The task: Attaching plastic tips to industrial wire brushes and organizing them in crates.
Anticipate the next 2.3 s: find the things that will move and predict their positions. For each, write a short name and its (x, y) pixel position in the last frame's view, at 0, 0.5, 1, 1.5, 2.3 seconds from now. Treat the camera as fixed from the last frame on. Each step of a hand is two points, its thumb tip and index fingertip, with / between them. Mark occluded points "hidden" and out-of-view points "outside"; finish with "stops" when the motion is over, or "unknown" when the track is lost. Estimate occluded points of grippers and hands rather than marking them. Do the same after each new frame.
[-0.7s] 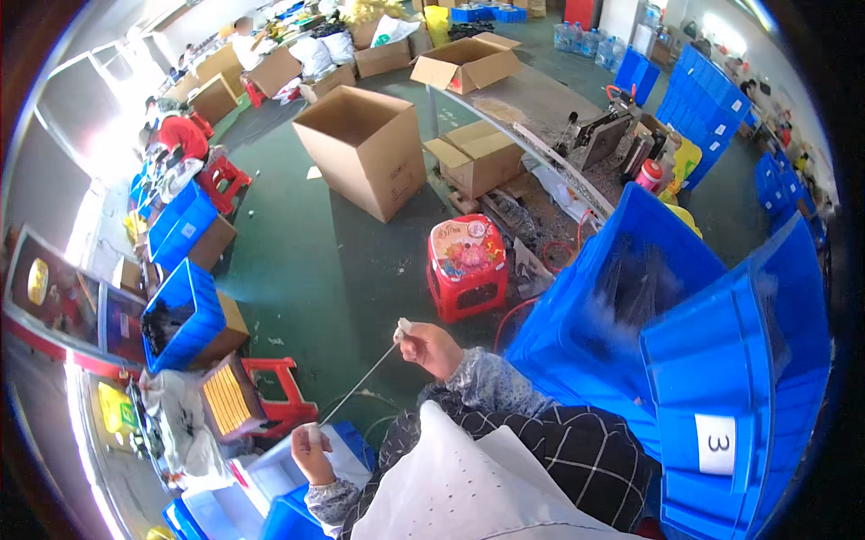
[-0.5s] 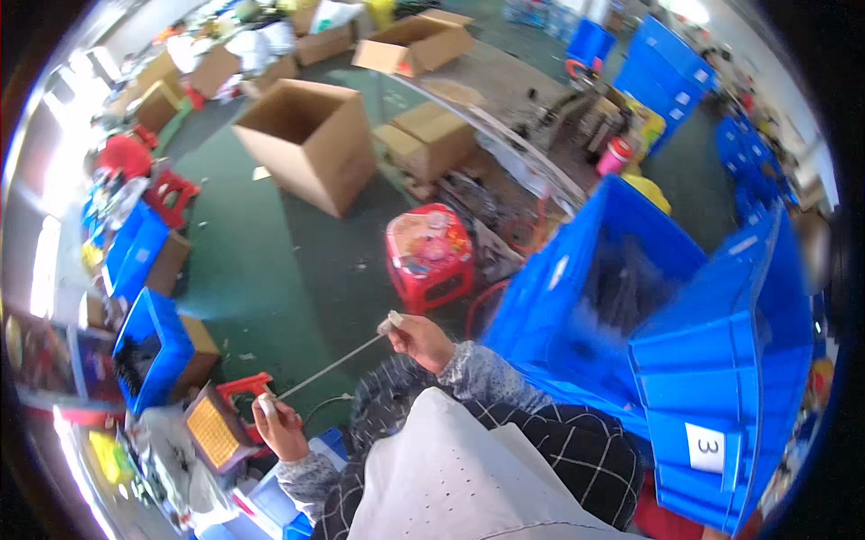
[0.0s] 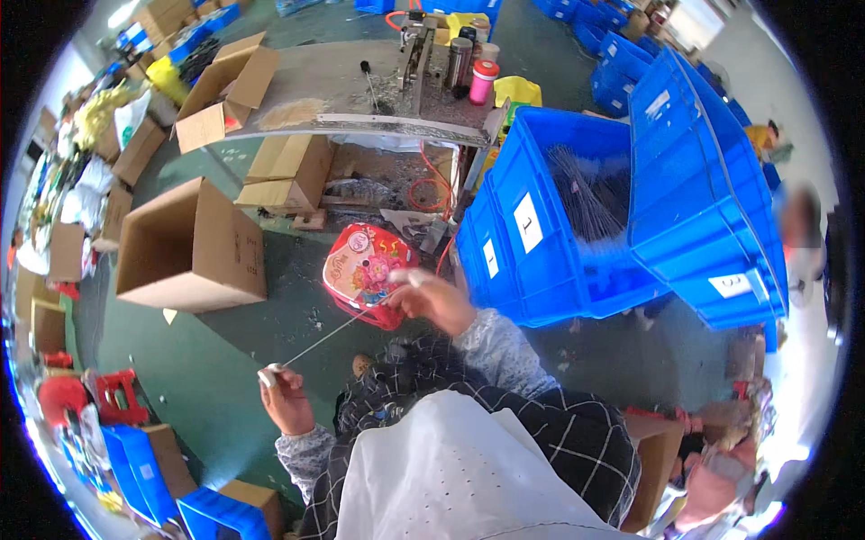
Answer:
thin wire brush: (331, 335) (249, 317) (226, 208) (267, 201) hidden
left hand: (262, 379)/(273, 371) (183, 326)/(190, 327) (168, 199)/(170, 201) (226, 173)/(225, 175) (261, 180)/(272, 184)
right hand: (419, 274)/(404, 274) (527, 187)/(542, 173) (556, 179)/(574, 187) (561, 189)/(584, 195) (534, 183)/(552, 174)

